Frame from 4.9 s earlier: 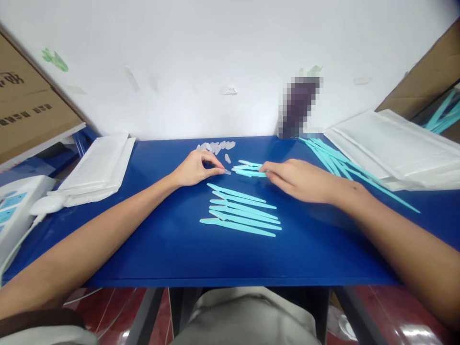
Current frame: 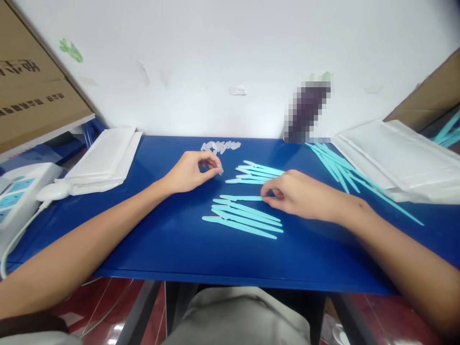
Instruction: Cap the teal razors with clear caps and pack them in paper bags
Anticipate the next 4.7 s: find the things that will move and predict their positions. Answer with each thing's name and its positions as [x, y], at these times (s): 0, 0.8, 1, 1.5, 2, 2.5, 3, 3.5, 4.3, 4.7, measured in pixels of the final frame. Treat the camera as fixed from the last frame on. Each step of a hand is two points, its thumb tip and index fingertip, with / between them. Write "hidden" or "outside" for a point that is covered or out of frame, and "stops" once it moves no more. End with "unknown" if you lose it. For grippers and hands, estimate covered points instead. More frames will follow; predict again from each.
teal razor: [251, 198] [258, 180] [257, 181] [262, 181] [255, 183] [254, 186] [249, 186] hidden hidden hidden
teal razor: [246, 208] [246, 208] [246, 208] [246, 208] [246, 208] [246, 208] [256, 201] [255, 187] [258, 190] [258, 195]
clear razor cap: [221, 172] [226, 180] [227, 180] [229, 182] [230, 183] [232, 181] [231, 183] hidden hidden hidden
clear razor cap: hidden hidden hidden hidden hidden [208, 156] [214, 180] [221, 186] [231, 189] [237, 194]
left hand: [223, 172]/[220, 172] [221, 182]/[222, 183] [223, 183]/[224, 184] [225, 184]/[224, 185] [227, 183]/[225, 186] [206, 162]/[207, 160] [213, 179]/[211, 181] [221, 189]/[215, 187] [231, 195]/[227, 196] [236, 195]/[234, 199]
right hand: [266, 200]/[266, 204] [275, 181]/[267, 182] [276, 182]/[265, 183] [280, 180]/[268, 181] [274, 185]/[263, 187] [261, 193]/[257, 189] [268, 204]/[265, 204] [272, 190]/[267, 190] [265, 195]/[259, 197] [257, 197]/[252, 200]

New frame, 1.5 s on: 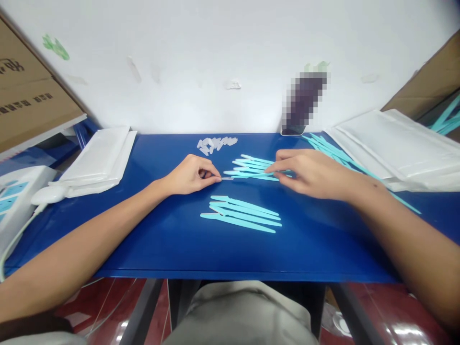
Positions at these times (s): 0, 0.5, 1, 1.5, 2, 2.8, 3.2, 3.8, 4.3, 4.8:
teal razor: [259, 176] [253, 179] [252, 182] [247, 181] hidden hidden hidden hidden hidden hidden
teal razor: [245, 204] [245, 204] [245, 204] [255, 197] [253, 183] [256, 186] [256, 190] [250, 185] [250, 184] hidden
clear razor cap: hidden hidden [205, 153] [211, 177] [218, 183] [229, 186] [235, 190] [231, 182] stops
clear razor cap: hidden hidden hidden hidden hidden hidden hidden [214, 151] [212, 165] [212, 165]
left hand: [222, 181]/[222, 182] [225, 180]/[223, 182] [202, 159]/[203, 157] [211, 176]/[208, 178] [219, 185]/[213, 184] [229, 191]/[225, 192] [233, 191]/[232, 195] [210, 163]/[215, 152] [208, 164]/[214, 167] [204, 170]/[210, 168]
right hand: [278, 175]/[266, 176] [271, 180]/[261, 182] [259, 188]/[255, 184] [266, 199]/[263, 199] [270, 184]/[265, 185] [263, 190]/[257, 192] [255, 192]/[250, 195] [253, 187]/[260, 190] [252, 211]/[256, 211] [254, 208]/[251, 207]

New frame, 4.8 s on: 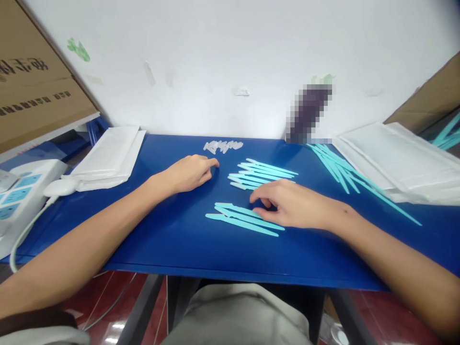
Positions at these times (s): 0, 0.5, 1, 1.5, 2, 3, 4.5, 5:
teal razor: [247, 212] [247, 212] [247, 210] [263, 198] [269, 197] [265, 198] hidden hidden
clear razor cap: [217, 167] [222, 186] [226, 180] [232, 190] [235, 194] [234, 194] [238, 194] [238, 194]
left hand: [209, 171]/[216, 169] [220, 186]/[220, 187] [226, 183]/[223, 183] [225, 193]/[224, 197] [229, 195]/[231, 197] [232, 195]/[233, 198] [235, 195]/[237, 197] [235, 195]/[237, 197]
right hand: [258, 211]/[255, 210] [254, 210]/[260, 212] [256, 213]/[260, 213] [274, 199]/[277, 207] [277, 200]/[282, 208] [274, 202]/[272, 207] unknown

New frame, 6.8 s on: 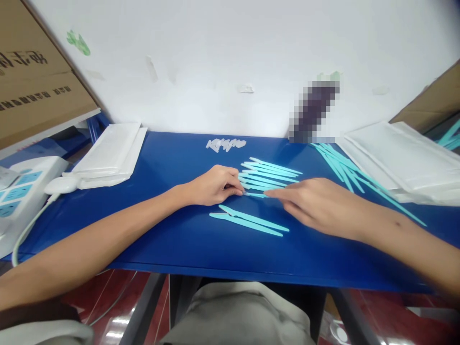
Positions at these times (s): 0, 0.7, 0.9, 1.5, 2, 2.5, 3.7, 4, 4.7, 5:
teal razor: [254, 219] [254, 219] [254, 219] [254, 219] [262, 211] [262, 197] [274, 188] [276, 196] stops
clear razor cap: hidden hidden hidden [225, 149] [229, 154] [226, 158] [236, 186] [242, 193] [244, 195] [250, 196]
left hand: [242, 192]/[245, 198] [241, 180]/[239, 182] [221, 161]/[221, 165] [223, 162]/[226, 151] [226, 164]/[229, 157] [222, 159]/[223, 157] [233, 184]/[235, 186] [237, 192]/[239, 194] [241, 193]/[241, 196] [244, 193]/[245, 199]
right hand: [281, 201]/[264, 197] [273, 197]/[260, 194] [272, 193]/[264, 191] [253, 222]/[243, 217] [265, 212]/[262, 214] [264, 199]/[257, 196] [278, 191]/[276, 196] [277, 198]/[275, 201] [277, 200]/[273, 205] [280, 200]/[285, 210]

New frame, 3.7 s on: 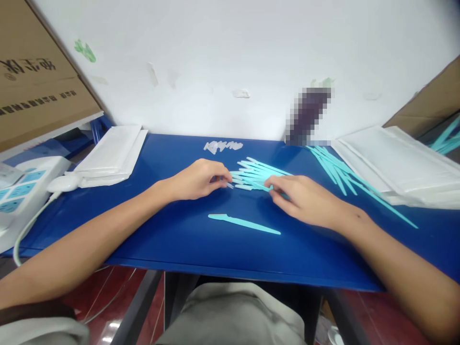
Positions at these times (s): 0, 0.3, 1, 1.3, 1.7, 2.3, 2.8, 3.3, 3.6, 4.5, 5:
teal razor: [266, 189] [268, 196] [264, 199] [266, 198] [263, 201] [260, 194] stops
teal razor: [244, 223] [244, 223] [244, 223] [244, 223] [244, 223] [244, 223] [249, 227] [255, 210] [253, 206] [266, 202] [266, 204]
clear razor cap: [230, 186] [236, 193] [237, 194] [242, 196] [245, 197] [239, 193] stops
clear razor cap: hidden hidden hidden hidden hidden hidden hidden [212, 162] [215, 162] [232, 202] [239, 203]
left hand: [228, 184]/[231, 186] [232, 192]/[235, 194] [236, 193]/[236, 197] [239, 194]/[240, 199] [242, 195]/[243, 203] [214, 160]/[213, 158] [233, 156]/[239, 144] [206, 172]/[212, 163] [210, 166]/[210, 162] [225, 200]/[220, 205] [232, 206]/[225, 209]
right hand: [272, 192]/[270, 197] [271, 199]/[269, 202] [271, 201]/[268, 206] [273, 201]/[278, 210] [261, 203]/[266, 211] [263, 196]/[257, 194] [260, 227]/[258, 234] [260, 211]/[261, 214] [256, 207]/[258, 212] [278, 205]/[277, 211] [278, 207]/[278, 214]

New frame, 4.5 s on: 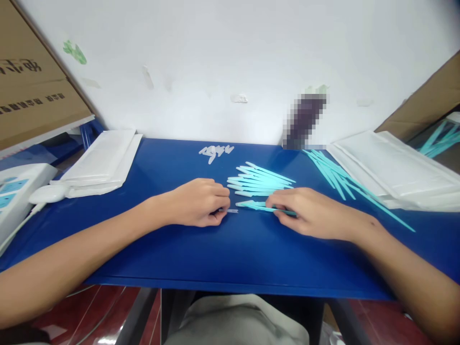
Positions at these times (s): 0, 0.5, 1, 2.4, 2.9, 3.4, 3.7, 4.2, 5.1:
bunch of teal razors: [260, 180] [260, 180] [260, 180] [260, 180] [247, 196] [244, 194] [252, 173] [258, 193] hidden
clear razor cap: [233, 211] [240, 212] [242, 217] [242, 217] hidden hidden hidden hidden hidden
left hand: [225, 208]/[220, 213] [233, 214]/[225, 217] [244, 221]/[230, 215] [235, 202]/[223, 205] [237, 223]/[241, 187] [236, 198]/[239, 186] [247, 172]/[254, 152] [332, 146]/[298, 172] [322, 159]/[302, 177]
right hand: [280, 212]/[278, 219] [279, 214]/[281, 222] [270, 206]/[269, 209] [268, 229]/[262, 170] [260, 215]/[242, 178] [244, 197]/[239, 192] [238, 179]/[249, 184] [233, 181]/[250, 194] unknown

